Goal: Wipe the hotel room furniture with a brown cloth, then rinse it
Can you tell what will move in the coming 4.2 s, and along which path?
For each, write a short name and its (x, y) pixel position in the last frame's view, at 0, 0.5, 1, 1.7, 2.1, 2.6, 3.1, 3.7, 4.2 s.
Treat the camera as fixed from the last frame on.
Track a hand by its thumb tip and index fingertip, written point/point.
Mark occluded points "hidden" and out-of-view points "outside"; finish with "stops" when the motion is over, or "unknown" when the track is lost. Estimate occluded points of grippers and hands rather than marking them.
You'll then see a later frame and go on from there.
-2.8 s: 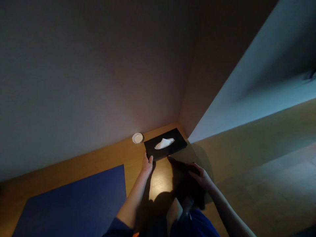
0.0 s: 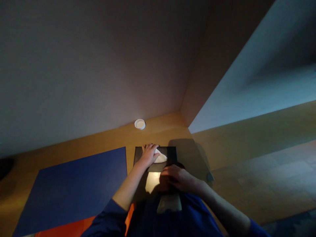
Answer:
brown cloth: (170, 176) (170, 135) (164, 132) (159, 128) (177, 125) (190, 159) (187, 147) (167, 139) (198, 154)
black tissue box: (156, 158) (148, 174) (148, 174) (146, 172) (148, 172) (149, 173) (149, 173) (148, 175) (157, 152)
left hand: (158, 153)/(159, 146) (148, 169)/(149, 160) (148, 169)/(149, 161) (146, 170)/(148, 162) (146, 169)/(147, 161) (147, 167)/(147, 160) (148, 168)/(146, 160) (139, 186)/(125, 173) (151, 163)/(139, 150)
right hand: (169, 181)/(161, 176) (176, 130)/(173, 127) unknown

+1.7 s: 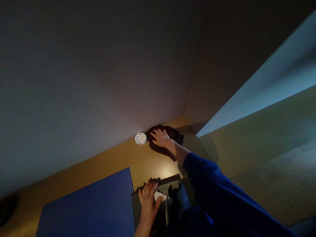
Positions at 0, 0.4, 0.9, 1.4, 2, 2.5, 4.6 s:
brown cloth: (164, 140) (184, 133) (207, 175) (204, 168) (176, 156) (215, 167) (198, 162)
small white round ashtray: (141, 138) (141, 138) (141, 138) (141, 138) (141, 138) (141, 138) (148, 137)
black tissue box: (158, 199) (161, 198) (162, 202) (163, 204) (161, 204) (167, 172) (175, 130)
left hand: (157, 195)/(157, 184) (157, 194)/(157, 183) (157, 193)/(156, 182) (159, 194)/(156, 182) (152, 219)/(134, 203) (162, 187)/(145, 172) (148, 138)/(145, 137)
right hand: (153, 141)/(152, 133) (175, 125)/(181, 118) (194, 173)/(196, 158) (215, 158)/(203, 158) (170, 166)/(166, 153) (210, 171)/(209, 159) (186, 171)/(185, 156)

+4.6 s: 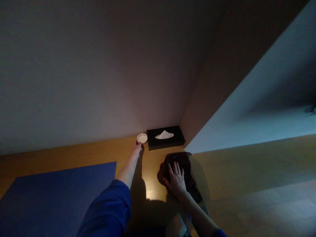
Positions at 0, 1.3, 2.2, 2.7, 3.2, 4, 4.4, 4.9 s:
brown cloth: (179, 172) (169, 197) (205, 217) (211, 210) (217, 202) (242, 223) (216, 186) (198, 179)
left hand: (142, 139)/(139, 139) outside/(105, 221) outside/(104, 229) unknown
right hand: (166, 178)/(169, 164) (151, 209)/(157, 190) (211, 215)/(211, 203) unknown

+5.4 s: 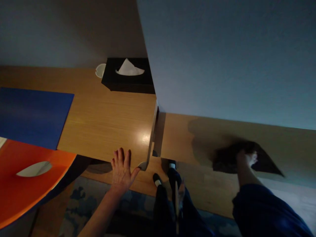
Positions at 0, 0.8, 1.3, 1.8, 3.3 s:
brown cloth: (181, 144) (212, 153) (166, 138) (232, 144) hidden
left hand: (138, 166)/(127, 151) (147, 161)/(141, 147) (151, 152)/(150, 140) (155, 151)/(150, 139) unknown

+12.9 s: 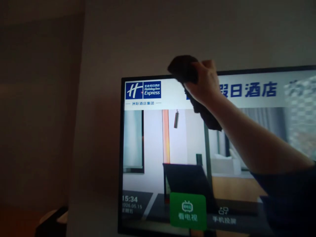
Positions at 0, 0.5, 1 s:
brown cloth: (193, 86) (102, 233) outside
right hand: (188, 82)/(191, 67) outside/(99, 232) outside

